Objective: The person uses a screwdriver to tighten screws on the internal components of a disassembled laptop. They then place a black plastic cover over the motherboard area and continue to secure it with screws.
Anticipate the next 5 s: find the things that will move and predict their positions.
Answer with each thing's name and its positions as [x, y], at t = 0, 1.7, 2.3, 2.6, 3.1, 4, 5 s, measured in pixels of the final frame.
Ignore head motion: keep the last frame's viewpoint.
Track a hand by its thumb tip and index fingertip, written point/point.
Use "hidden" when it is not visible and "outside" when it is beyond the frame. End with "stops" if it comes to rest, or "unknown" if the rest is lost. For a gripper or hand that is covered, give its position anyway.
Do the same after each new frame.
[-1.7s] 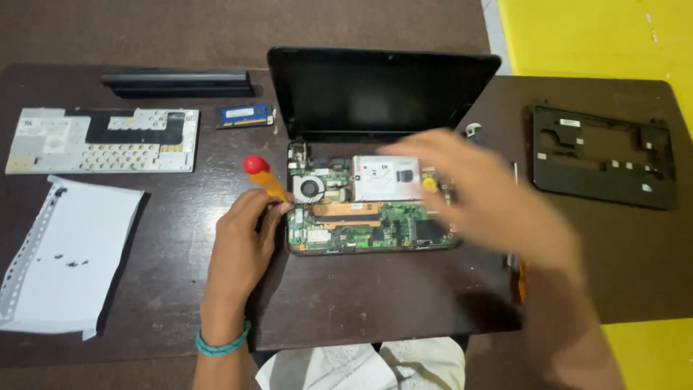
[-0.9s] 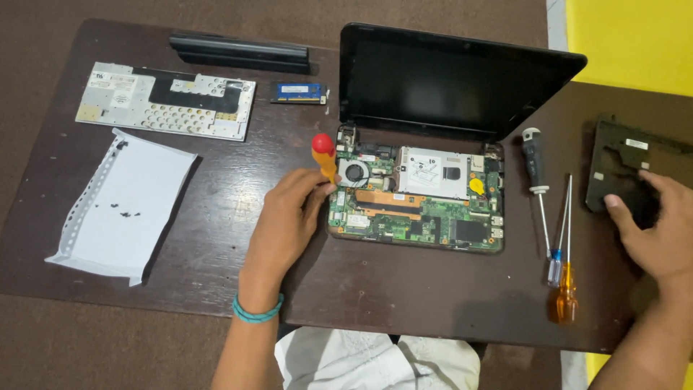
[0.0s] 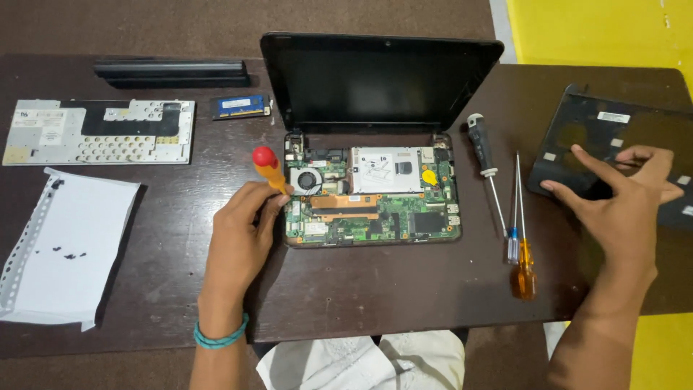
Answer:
black plastic laptop cover: [619, 157] [635, 154] [414, 214] [343, 214] [337, 203] stops
orange screwdriver with red cap: [273, 173] [231, 174] [207, 163] [206, 157] [227, 153] [262, 153] [285, 154]
left hand: [281, 199]/[291, 191] [263, 198]/[275, 195] [246, 199]/[258, 200] [237, 198]/[253, 193] [251, 199]/[264, 197] [263, 202]/[272, 199] [246, 198]/[255, 198]
right hand: [550, 187]/[575, 151] [569, 199]/[655, 121] [415, 287]/[378, 217] [359, 271]/[314, 212] [351, 257]/[307, 203] [349, 255]/[310, 199] [349, 252]/[315, 199]

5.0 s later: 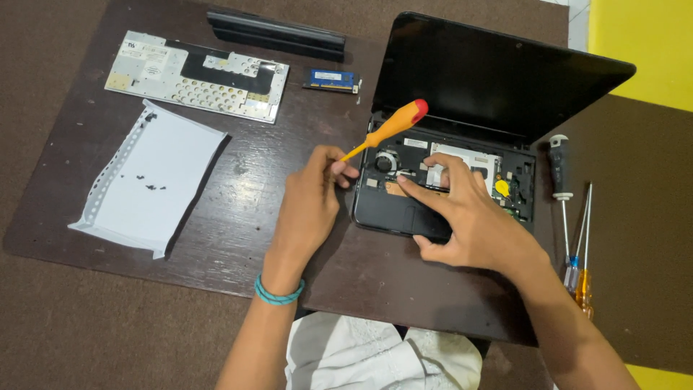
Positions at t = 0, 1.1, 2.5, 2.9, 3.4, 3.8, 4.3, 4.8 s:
black plastic laptop cover: [445, 186] [662, 261] outside stops
orange screwdriver with red cap: [387, 129] [356, 135] [380, 133] [378, 135] [379, 141] [400, 137] [393, 131] [428, 118]
left hand: [339, 164]/[345, 166] [361, 170]/[367, 179] [356, 173]/[375, 165] [358, 172]/[368, 168] [368, 167]/[355, 174] [377, 168]/[366, 169] [365, 163]/[372, 157] [372, 184]/[372, 174]
right hand: [417, 239]/[399, 180] [639, 225]/[676, 193] [369, 134]/[369, 109] [359, 140]/[364, 112] [350, 160]/[350, 105] [359, 149]/[360, 100] [370, 148]/[372, 105] [399, 131]/[407, 89]

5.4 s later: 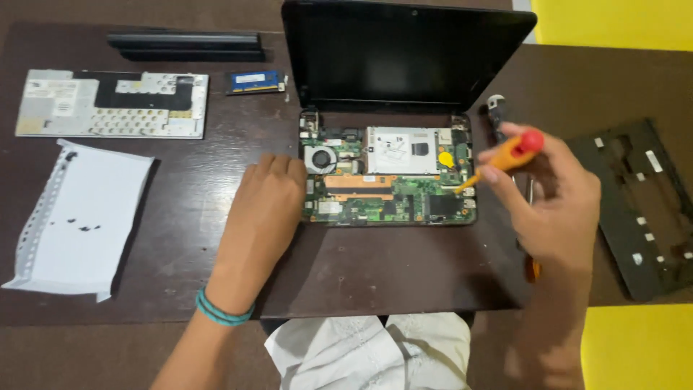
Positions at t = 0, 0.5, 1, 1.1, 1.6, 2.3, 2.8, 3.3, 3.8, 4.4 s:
orange screwdriver with red cap: [502, 159] [555, 191] [571, 237] [553, 228] [571, 189] [568, 201] stops
long screwdriver with translucent amber handle: [533, 258] [533, 258] [533, 258] [533, 258] [533, 258] [622, 256] [546, 331] [550, 341] [538, 334] [566, 319]
left hand: [280, 187]/[295, 190] [383, 230]/[384, 225] [406, 261]/[408, 250] [405, 260]/[409, 256] [403, 261]/[408, 262] [406, 263]/[411, 261] [392, 276]/[394, 277] [394, 280]/[394, 281] [397, 283]/[392, 286] [418, 280]/[418, 274]
right hand: [483, 165]/[503, 128] [539, 201]/[566, 176] [556, 242]/[578, 221] [536, 236]/[561, 207] [556, 194]/[577, 176] [634, 292]/[640, 285] [584, 358]/[570, 318] [580, 353]/[592, 358] [581, 381]/[566, 338] [588, 352]/[583, 328]

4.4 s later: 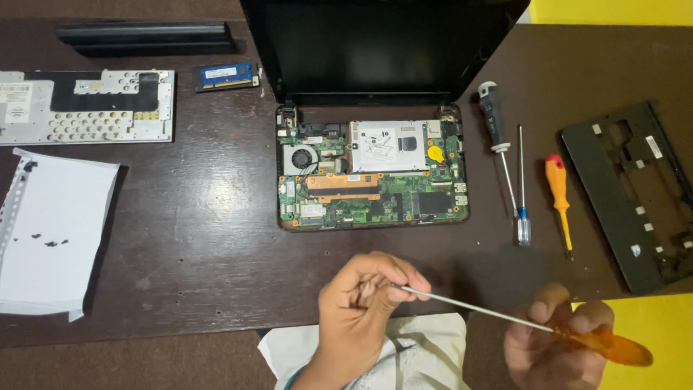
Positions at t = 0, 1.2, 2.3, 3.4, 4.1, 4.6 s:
long screwdriver with translucent amber handle: [558, 331] [564, 181] [561, 172] [565, 178] [558, 187] [556, 176]
small black screw: [396, 286] [465, 205] hidden hidden hidden hidden
left hand: [402, 287]/[402, 281] [447, 281]/[452, 283] [474, 203]/[486, 203] [465, 202]/[484, 204] [430, 207]/[478, 212] [437, 207]/[480, 209]
right hand: [582, 352]/[576, 326] [612, 221]/[625, 201] [635, 165]/[653, 143] [613, 193]/[622, 164] [590, 192]/[613, 167] [612, 192]/[624, 175]

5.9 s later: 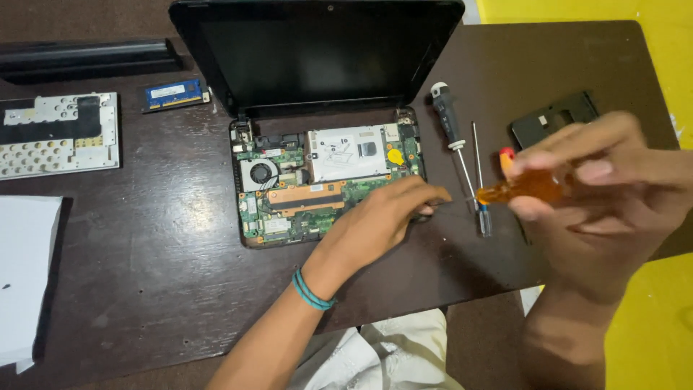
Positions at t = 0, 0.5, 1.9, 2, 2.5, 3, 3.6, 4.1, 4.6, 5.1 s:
long screwdriver with translucent amber handle: [489, 195] [490, 193] [529, 184] [528, 185] [515, 185] [511, 187] [551, 172] [492, 180] [495, 187] [494, 195]
left hand: [396, 213]/[444, 202] [414, 209]/[438, 207] [396, 201]/[420, 202] [400, 202]/[421, 203] [403, 203]/[419, 206] [413, 207]/[417, 210] [419, 212]/[424, 213] [417, 216]/[423, 212] [415, 214]/[428, 208] [426, 213]/[420, 211]
right hand: [518, 197]/[596, 170] [498, 198]/[549, 163] [537, 191]/[635, 110] [537, 191]/[636, 112] [520, 187]/[608, 112] [517, 187]/[611, 114] [531, 157]/[566, 99] [487, 185]/[497, 155] [488, 187]/[498, 158] [534, 198]/[536, 184]

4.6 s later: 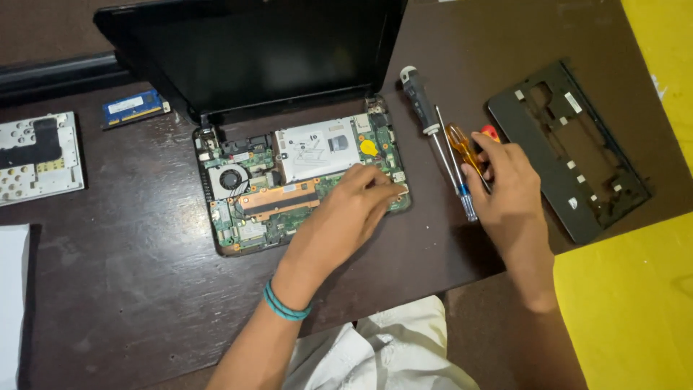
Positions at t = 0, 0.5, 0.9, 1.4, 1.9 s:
left hand: [391, 202]/[404, 194] [402, 200]/[397, 198] [398, 195]/[398, 198] [384, 195]/[398, 188] [221, 303]/[227, 285]
right hand: [468, 166]/[475, 136] [514, 173]/[514, 158] [508, 169]/[505, 155] [507, 172]/[503, 156] [461, 218]/[461, 203]

